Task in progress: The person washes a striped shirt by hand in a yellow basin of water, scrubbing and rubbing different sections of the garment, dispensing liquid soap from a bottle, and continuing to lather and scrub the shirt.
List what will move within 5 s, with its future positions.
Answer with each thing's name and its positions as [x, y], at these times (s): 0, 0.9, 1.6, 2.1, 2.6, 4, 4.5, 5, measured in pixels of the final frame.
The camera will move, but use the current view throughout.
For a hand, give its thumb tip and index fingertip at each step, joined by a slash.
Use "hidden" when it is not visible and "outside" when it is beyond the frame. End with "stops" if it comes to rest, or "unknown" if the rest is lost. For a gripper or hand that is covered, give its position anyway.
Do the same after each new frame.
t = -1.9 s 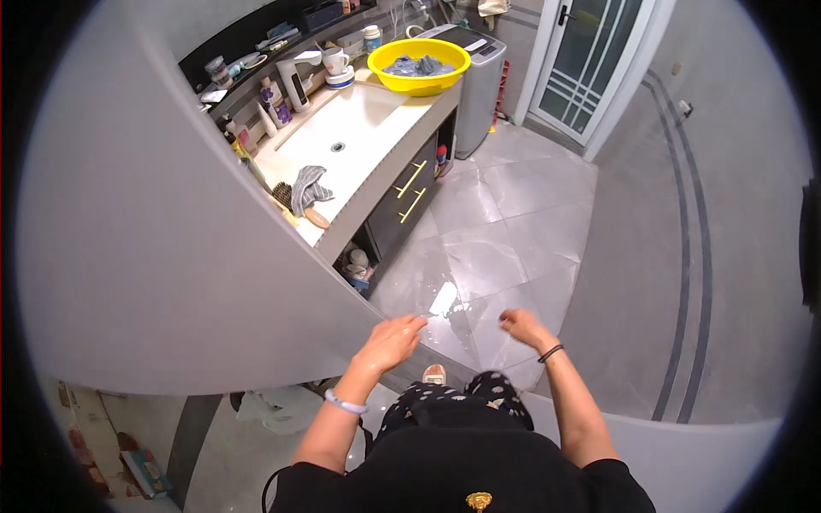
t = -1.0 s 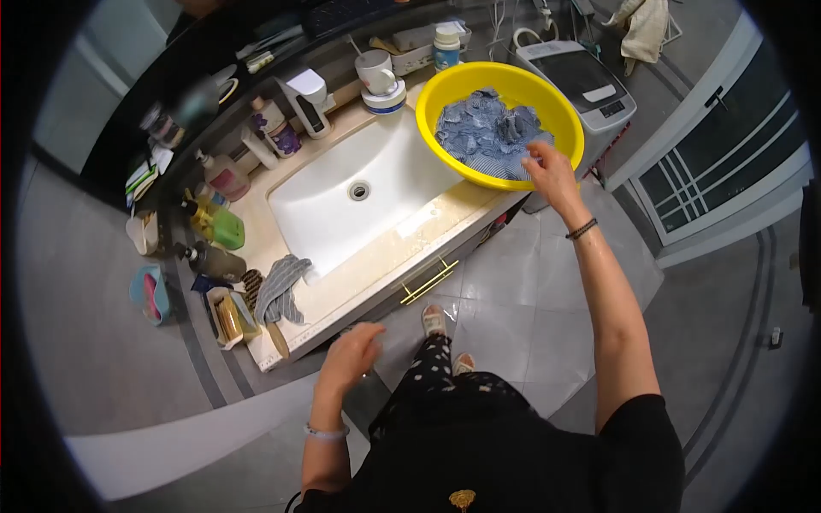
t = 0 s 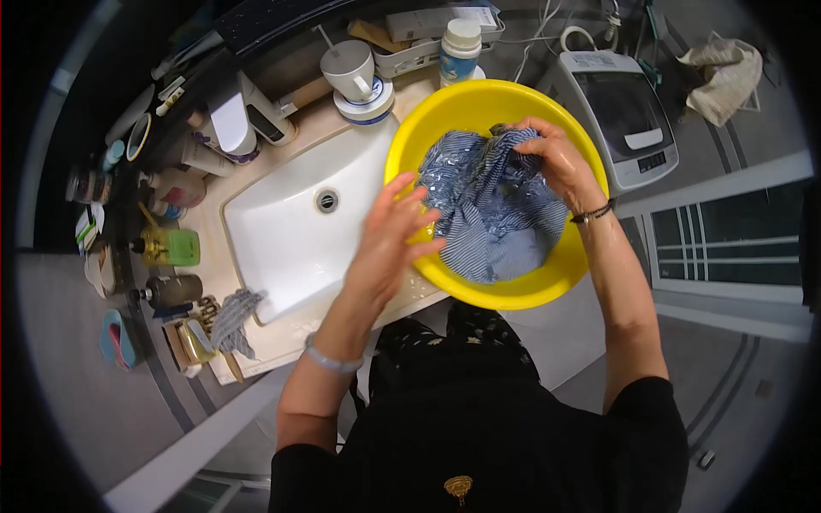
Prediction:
blue and white striped shirt: [491, 203] [498, 215] [495, 215] [486, 219] [502, 204] [497, 207] [493, 204] [500, 199]
left hand: [413, 198]/[416, 181] [465, 190]/[451, 189] [500, 195]/[487, 169] [473, 172]/[467, 163] [509, 199]/[496, 187] [478, 240]/[469, 203] [477, 249]/[478, 248] [469, 242]/[469, 237]
right hand: [513, 152]/[510, 140] [502, 163]/[514, 140] [519, 187]/[520, 162] [486, 169]/[487, 169] [508, 179]/[513, 159] [499, 178]/[503, 151] [469, 159]/[478, 165] [490, 221]/[484, 194]

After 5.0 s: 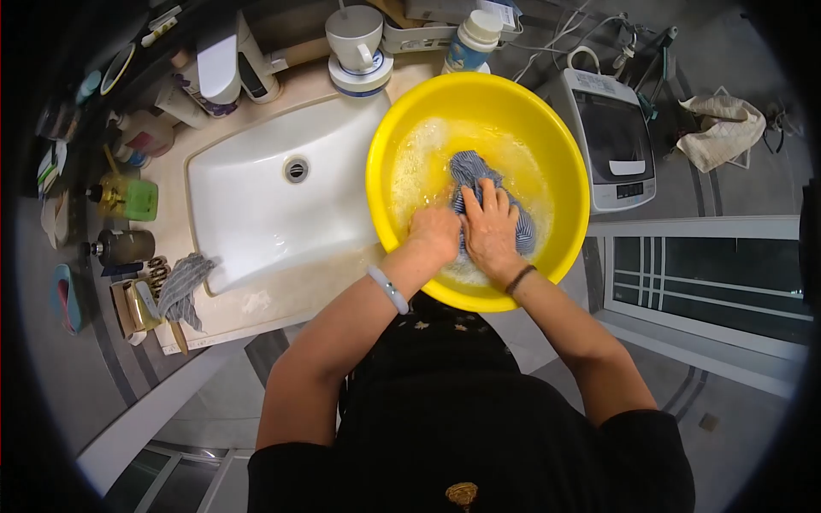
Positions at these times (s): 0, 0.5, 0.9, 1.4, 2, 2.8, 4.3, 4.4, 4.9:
blue and white striped shirt: [482, 199] [493, 191] [468, 216] [466, 210] [510, 213] [466, 210] [492, 193] [483, 185] [469, 179]
left hand: [443, 237]/[443, 232] [422, 203]/[423, 204] [436, 231]/[446, 195] [433, 236]/[434, 213] [473, 202]/[476, 183] [473, 151]/[471, 152] [544, 136]/[528, 143] [524, 93]/[518, 105] [434, 97]/[445, 85]
right hand: [469, 220]/[469, 192] [530, 132]/[518, 139] [496, 214]/[488, 198] [464, 160]/[471, 156] [629, 147]/[619, 135] [516, 179]/[514, 184] [534, 189]/[528, 175] [524, 189]/[520, 180] [511, 158]/[507, 151]

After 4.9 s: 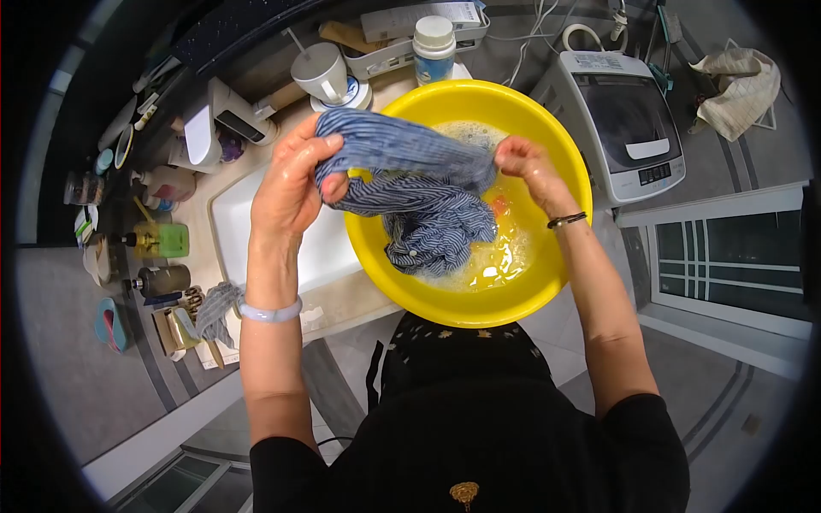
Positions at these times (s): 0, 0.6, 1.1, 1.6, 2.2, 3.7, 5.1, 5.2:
blue and white striped shirt: [426, 199] [459, 249] [459, 220] [464, 254] [462, 220] [459, 255] [466, 236] [466, 242]
left hand: [339, 139]/[354, 121] [454, 237]/[453, 221] [411, 154]/[421, 153] [433, 154]/[453, 150] [401, 142]/[418, 141] [427, 150]/[448, 143] [421, 143]/[444, 139] [424, 151]/[447, 143]
right hand: [489, 165]/[486, 157] [469, 224]/[460, 203] [493, 155]/[498, 127] [428, 178]/[438, 180] [468, 127]/[478, 129] [407, 176]/[411, 180] [442, 146]/[448, 156] [423, 172]/[432, 179]

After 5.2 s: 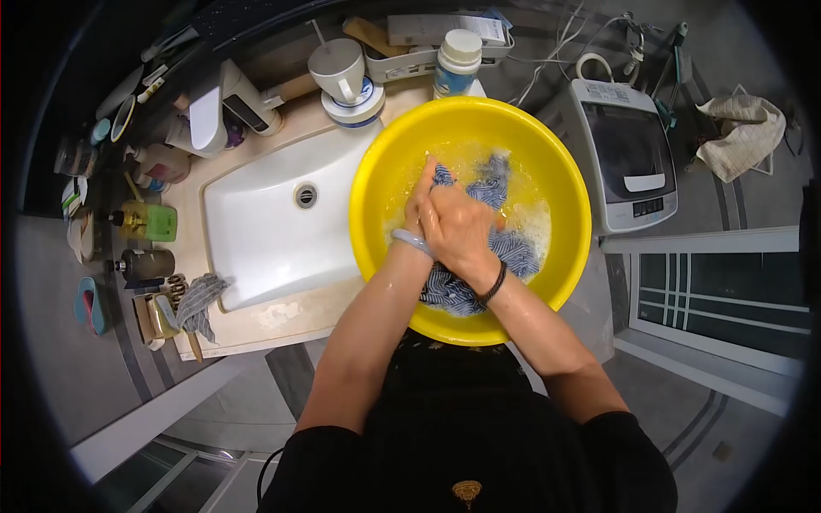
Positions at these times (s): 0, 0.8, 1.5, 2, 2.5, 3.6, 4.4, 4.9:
blue and white striped shirt: [470, 262] [463, 275] [485, 258] [499, 280] [477, 294] [459, 276] [462, 253] [461, 251]
left hand: [437, 165]/[461, 160] [439, 175]/[466, 172] [427, 200]/[414, 204] [480, 217]/[489, 211] [478, 251]/[473, 231] [361, 176]/[392, 183] [369, 164]/[393, 171] [395, 193]/[399, 194]
right hand: [437, 188]/[443, 196] [496, 136]/[490, 164] [573, 188]/[568, 150] [552, 223]/[551, 181] [511, 238]/[514, 187] [517, 186]/[501, 195] [522, 163]/[505, 146] [525, 151]/[515, 154]

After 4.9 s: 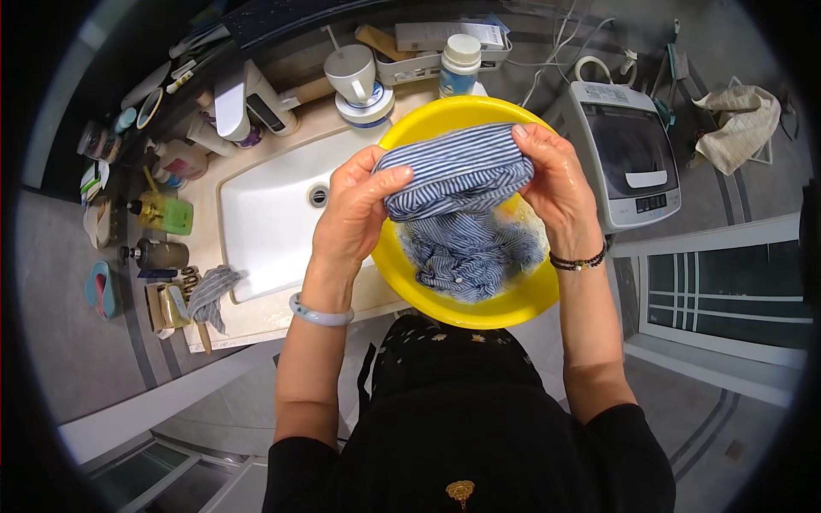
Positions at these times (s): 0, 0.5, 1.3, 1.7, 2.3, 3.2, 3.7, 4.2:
blue and white striped shirt: [462, 215] [476, 239] [472, 216] [470, 230] [475, 223] [471, 243] [468, 222] [460, 222]
left hand: [403, 161]/[406, 165] [470, 185]/[459, 162] [393, 146]/[402, 144] [434, 188]/[442, 162] [434, 166]/[438, 161] [451, 152]/[466, 152] [433, 166]/[428, 165] [298, 95]/[318, 75]
right hand: [515, 128]/[507, 131] [482, 148]/[475, 149] [532, 136]/[526, 144] [485, 171]/[488, 154] [512, 143]/[503, 139] [449, 157]/[457, 167] [466, 115]/[459, 109] [470, 170]/[458, 139]

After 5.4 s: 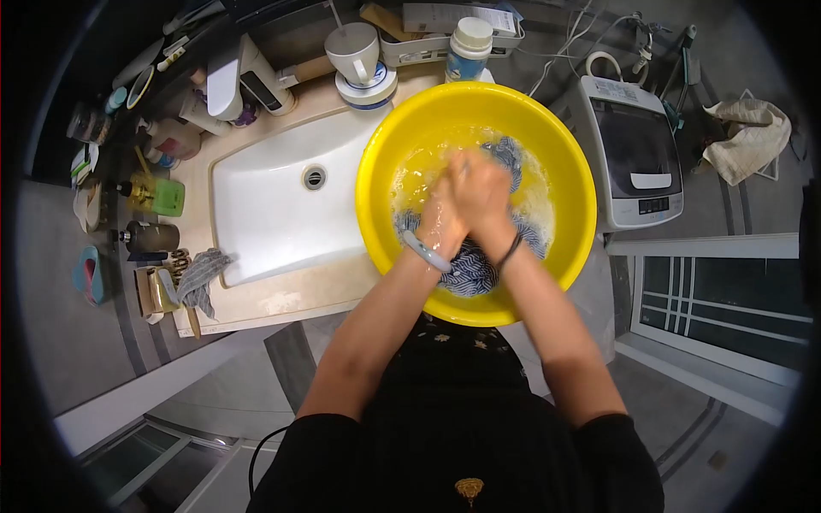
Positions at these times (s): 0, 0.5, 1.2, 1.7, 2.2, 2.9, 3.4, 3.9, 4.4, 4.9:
blue and white striped shirt: [472, 256] [471, 253] [477, 226] [468, 230] [476, 236] [473, 240] [479, 227] [476, 247] [480, 226] [486, 228]
left hand: [455, 173]/[474, 170] [446, 142]/[463, 153] [432, 142]/[431, 135] [442, 138]/[445, 136] [437, 151]/[455, 144] [432, 146]/[446, 142] [509, 179]/[506, 164] [512, 176]/[504, 175] [490, 168]/[477, 153] [339, 143]/[336, 140]
right hand: [451, 160]/[460, 164] [442, 180]/[454, 183] [515, 170]/[516, 169] [457, 161]/[455, 152] [426, 163]/[434, 170] [424, 157]/[434, 159] [488, 107]/[486, 124] [515, 103]/[514, 136] [541, 98]/[517, 119] [561, 177]/[555, 165]

